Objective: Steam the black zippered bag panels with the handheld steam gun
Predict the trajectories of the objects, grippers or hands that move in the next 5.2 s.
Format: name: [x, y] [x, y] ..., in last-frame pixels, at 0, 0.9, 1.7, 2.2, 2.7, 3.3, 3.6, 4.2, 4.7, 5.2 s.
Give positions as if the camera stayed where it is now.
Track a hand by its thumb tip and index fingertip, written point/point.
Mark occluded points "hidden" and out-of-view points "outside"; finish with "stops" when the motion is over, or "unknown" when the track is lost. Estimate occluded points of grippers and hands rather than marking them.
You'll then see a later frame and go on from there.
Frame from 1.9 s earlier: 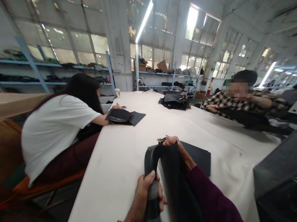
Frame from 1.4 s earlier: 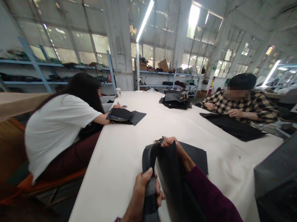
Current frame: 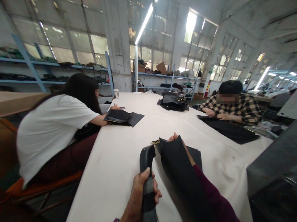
handheld steam gun: [147, 172] [142, 183] [143, 185] [144, 183] [144, 183] [146, 183] [153, 183] [153, 187] outside hidden
black zippered bag panel: hidden [177, 179] [186, 188] [186, 201] [179, 166] [190, 167] [187, 164] [178, 175] outside outside
left hand: [148, 167]/[153, 177] [144, 169]/[149, 180] [146, 172]/[152, 188] [147, 173]/[155, 197] [147, 173]/[152, 182] [150, 177]/[156, 189] [156, 182]/[161, 195] [156, 186]/[161, 197] outside unknown

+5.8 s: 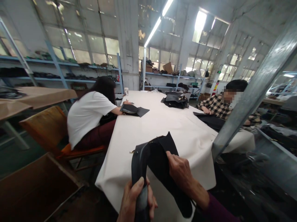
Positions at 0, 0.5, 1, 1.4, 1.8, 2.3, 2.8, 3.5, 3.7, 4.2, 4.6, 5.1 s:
handheld steam gun: [139, 174] [116, 186] [110, 194] [112, 207] [114, 212] [118, 213] outside [152, 177] [156, 170] [165, 158] [146, 162] [134, 167]
black zippered bag panel: [165, 170] [150, 172] [149, 184] [150, 191] [156, 202] [165, 198] [171, 169] [168, 179] [169, 177] [173, 170] [172, 169] [162, 168]
left hand: [142, 175]/[150, 183] [118, 185]/[128, 193] [112, 194]/[122, 200] [116, 209]/[125, 214] [118, 209]/[129, 217] [123, 209]/[133, 218] outside unknown
right hand: [173, 160]/[166, 153] [144, 165]/[144, 157] [143, 162]/[146, 166] [149, 175]/[153, 183] [161, 192]/[168, 202] [170, 186]/[185, 195] [176, 149]/[175, 152] [170, 156]/[170, 158] [172, 153]/[170, 158] [174, 152]/[173, 158] [177, 146]/[174, 148] [171, 144]/[171, 142]

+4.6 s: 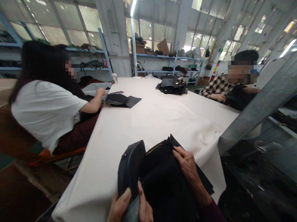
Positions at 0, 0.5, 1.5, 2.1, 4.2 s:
handheld steam gun: [129, 178] [104, 194] [105, 191] [109, 195] hidden
black zippered bag panel: [167, 184] [154, 178] [160, 188] [158, 196] [162, 144]
left hand: [132, 184]/[129, 189] [107, 193]/[116, 203] [109, 189]/[118, 198] [111, 194]/[121, 204] unknown
right hand: [174, 149]/[170, 151] [165, 144]/[166, 141] [148, 155]/[155, 160] [154, 164]/[162, 172] [175, 166]/[170, 167]

